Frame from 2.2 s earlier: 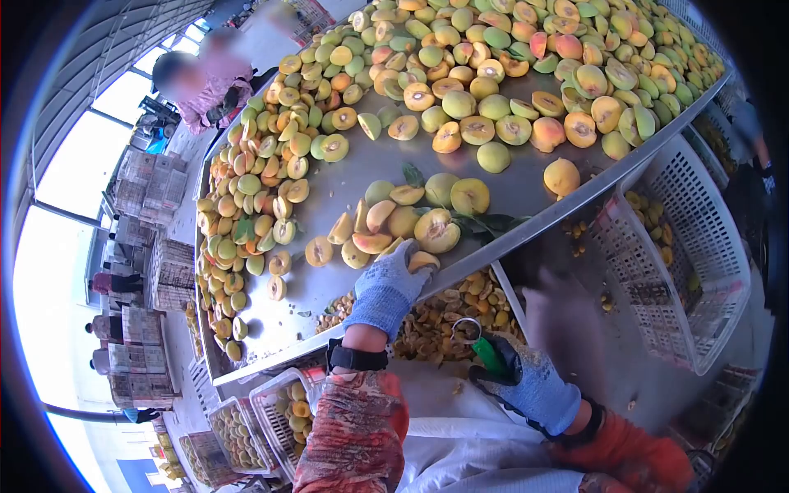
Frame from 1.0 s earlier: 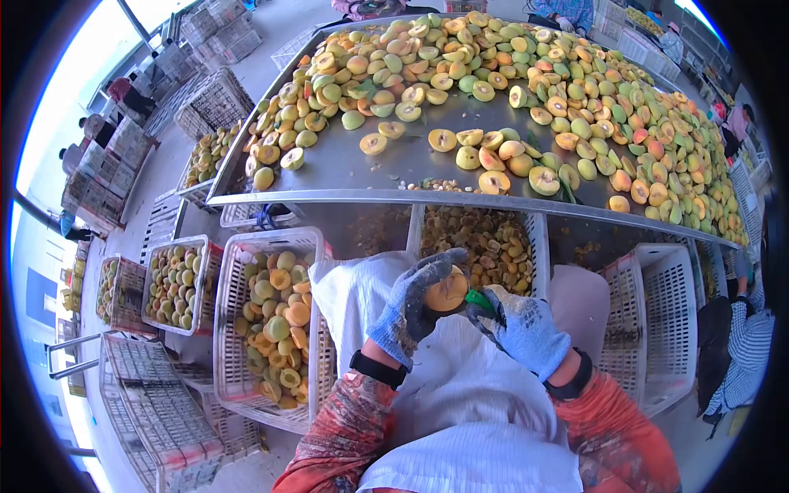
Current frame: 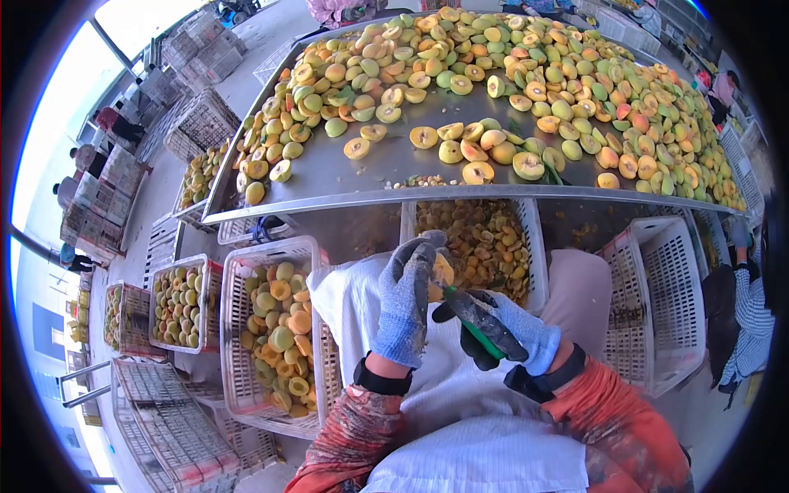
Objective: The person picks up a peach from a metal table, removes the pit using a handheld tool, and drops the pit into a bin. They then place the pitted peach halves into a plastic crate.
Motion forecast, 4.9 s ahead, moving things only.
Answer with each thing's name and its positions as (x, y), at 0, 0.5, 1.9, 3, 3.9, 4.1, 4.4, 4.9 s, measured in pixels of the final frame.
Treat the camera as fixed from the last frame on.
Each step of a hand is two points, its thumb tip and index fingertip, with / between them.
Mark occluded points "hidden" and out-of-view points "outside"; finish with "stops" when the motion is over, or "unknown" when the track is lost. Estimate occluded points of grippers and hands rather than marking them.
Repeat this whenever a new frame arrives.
green-handled pitting tool: (466, 319) (474, 307) (514, 242) (527, 196) (512, 273) (489, 283) (456, 290) (456, 313)
orange peach half: (439, 275) (453, 282) (353, 250) hidden hidden hidden hidden hidden
orange peach half: (478, 174) (478, 174) (478, 174) (491, 192) (415, 245) (388, 253) (438, 278) (441, 290)
left hand: (428, 253)/(434, 240) (437, 259)/(444, 249) (334, 227)/(351, 226) (486, 193)/(478, 177) (397, 242)/(405, 217) (376, 237)/(400, 225) (430, 254)/(436, 238) (428, 256)/(439, 252)
right hand: (466, 313)/(449, 325) (466, 330)/(469, 298) (506, 259)/(504, 235) (514, 217)/(522, 191) (500, 289)/(501, 278) (484, 303)/(489, 281) (461, 316)/(475, 279) (449, 329)/(462, 313)

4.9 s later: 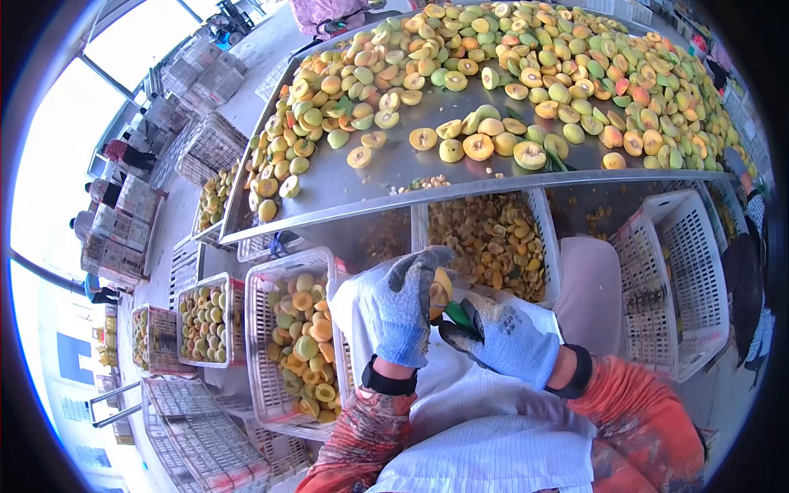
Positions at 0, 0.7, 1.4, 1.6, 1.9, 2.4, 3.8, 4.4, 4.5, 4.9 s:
green-handled pitting tool: (456, 313) (467, 308) (507, 263) (500, 250) (491, 241) (504, 221) (488, 232) (478, 288) (476, 288) (471, 286)
orange peach half: (439, 292) (450, 286) (481, 237) (474, 228) (473, 223) (479, 180) hidden hidden hidden hidden
yellow peach half: (451, 150) (451, 150) (451, 150) (451, 150) (451, 150) (451, 150) (451, 227) (462, 269) stops
left hand: (424, 260)/(437, 254) (442, 252)/(452, 249) (475, 202)/(483, 207) (473, 194)/(479, 198) (470, 192)/(472, 191) (460, 143)/(481, 157) (427, 194)/(455, 198) (458, 230)/(474, 242) (457, 231)/(471, 243) (447, 223)/(463, 232)
right hand: (450, 329)/(464, 313) (470, 332)/(479, 302) (502, 292)/(489, 277) (503, 275)/(485, 265) (488, 265)/(487, 243) (516, 233)/(511, 207) (501, 255)/(503, 219) (490, 308)/(490, 276) (483, 308)/(487, 277) (481, 310)/(482, 279)

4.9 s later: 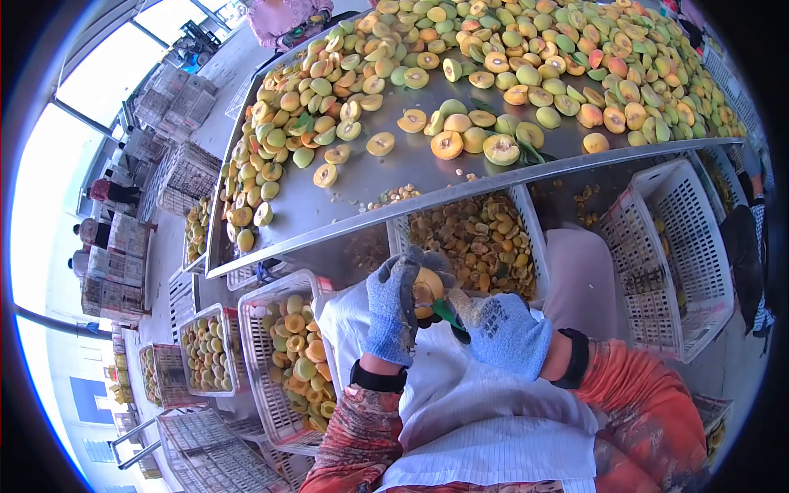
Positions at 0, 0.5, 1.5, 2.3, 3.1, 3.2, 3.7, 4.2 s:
green-handled pitting tool: (444, 311) (467, 308) (482, 245) (488, 242) (484, 229) (463, 241) (460, 293) (487, 278)
yellow peach half: (427, 291) (442, 280) (462, 212) hidden hidden hidden hidden hidden
red-orange peach half: (446, 145) (446, 145) (446, 145) (446, 145) (432, 203) (432, 227) (433, 268) (461, 256)
left hand: (406, 253)/(427, 256) (445, 245)/(449, 243) (445, 171)/(458, 179) (330, 205)/(331, 204) (408, 179)/(433, 179) (407, 201)/(432, 198) (408, 239)/(424, 229) (449, 216)/(458, 220)
right hand: (457, 334)/(455, 302) (462, 343)/(456, 329) (483, 271)/(458, 263) (484, 265)/(491, 252) (490, 250)/(494, 220) (477, 262)/(475, 221) (466, 312)/(471, 278) (479, 316)/(474, 302)

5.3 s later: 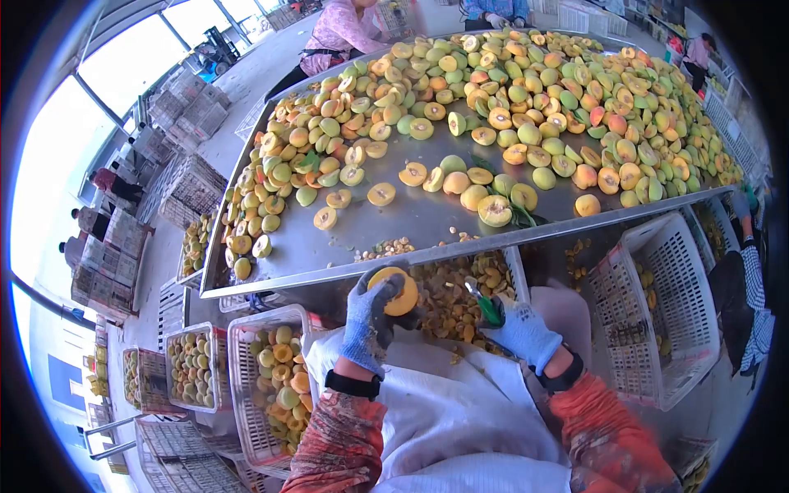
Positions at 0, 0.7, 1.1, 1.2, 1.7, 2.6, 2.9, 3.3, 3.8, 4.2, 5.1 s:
green-handled pitting tool: (486, 306) (439, 366) (432, 357) (436, 352) (449, 284) (432, 292) (428, 301) (394, 337) (413, 367) (402, 354) (553, 265)
white plastic crate of peach halves: (277, 387) (276, 406) (276, 404) (278, 400) (282, 382) (278, 378) (280, 381) (291, 397) (286, 399) (288, 400) (252, 362)
left hand: (392, 275)/(401, 271) (265, 432)/(261, 426) (322, 430)/(313, 426) (327, 422)/(321, 420) (322, 367)/(320, 369) (313, 384)/(306, 385) (311, 381)/(303, 384) (277, 479)/(277, 482) (278, 467)/(281, 467) (301, 472)/(303, 472) unknown
right hand: (479, 325)/(487, 313) (430, 389)/(435, 374) (426, 377)/(430, 361) (431, 370)/(434, 354) (440, 301)/(444, 288) (418, 312)/(423, 300) (415, 318)/(422, 305) (386, 351)/(393, 338) (404, 386)/(415, 369) (393, 368)/(405, 357) unknown

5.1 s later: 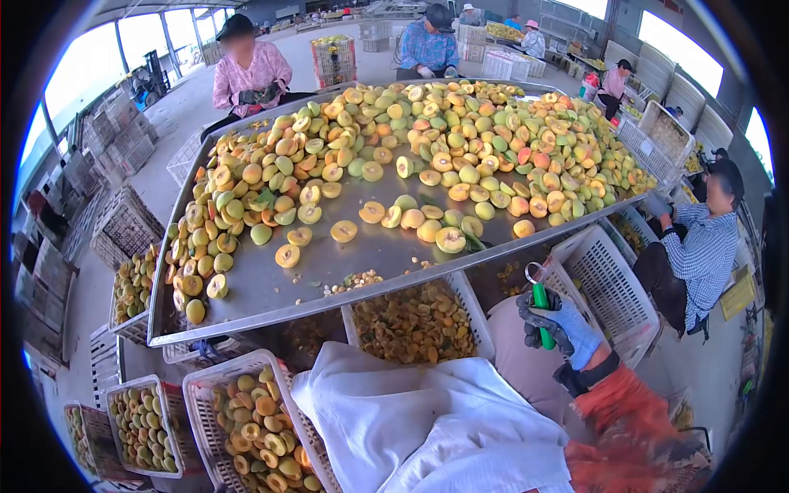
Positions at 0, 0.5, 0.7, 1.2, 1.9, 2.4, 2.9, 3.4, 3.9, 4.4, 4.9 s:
green-handled pitting tool: (517, 271) (552, 233) (520, 189) (474, 190) (414, 145) (415, 188) (343, 126) (356, 190) (459, 151) (448, 245) (519, 277)
orange peach half: (344, 230) (344, 230) (344, 230) (373, 216) (373, 219) hidden hidden hidden hidden hidden hidden
yellow-orange peach half: (287, 255) (287, 255) (287, 255) (328, 240) hidden hidden hidden hidden hidden hidden hidden

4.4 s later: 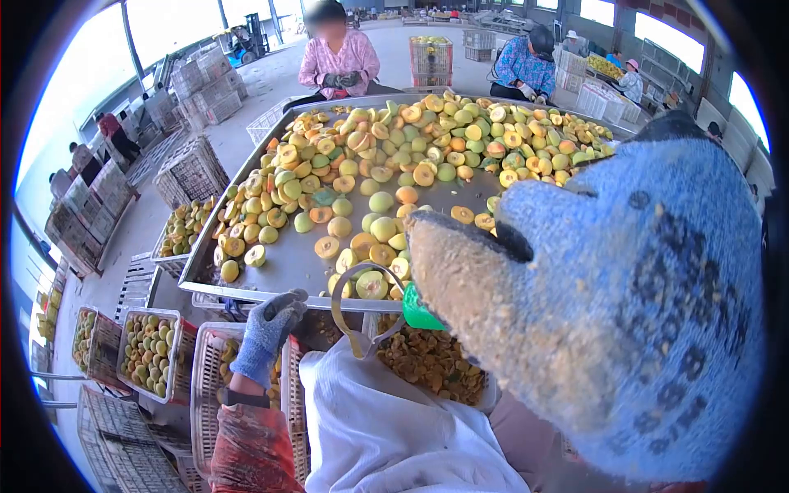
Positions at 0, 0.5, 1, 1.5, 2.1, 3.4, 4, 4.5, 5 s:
green-handled pitting tool: (419, 309) (500, 362) (547, 420) (564, 422) (505, 391) (434, 414) (432, 433) (422, 403) (407, 411)
pale green peach half: (372, 286) (372, 286) (372, 286) (360, 278) (353, 271) (417, 405) (411, 417) (408, 390) (401, 391)
left hand: (295, 309)/(299, 295) (347, 290)/(347, 277) (368, 288)/(368, 264) (364, 286)/(363, 270) (347, 267)/(351, 259) (413, 383)/(422, 380) (421, 412)/(418, 387) (395, 366)/(406, 361) (398, 372)/(401, 363)
right hand: (524, 320)/(486, 263) (508, 386)/(503, 332) (536, 434)/(547, 410) (552, 432)/(565, 407) (492, 408)/(506, 377) (436, 428)/(444, 403) (429, 448)/(438, 415) (429, 419)/(436, 397) (405, 436)/(414, 409)

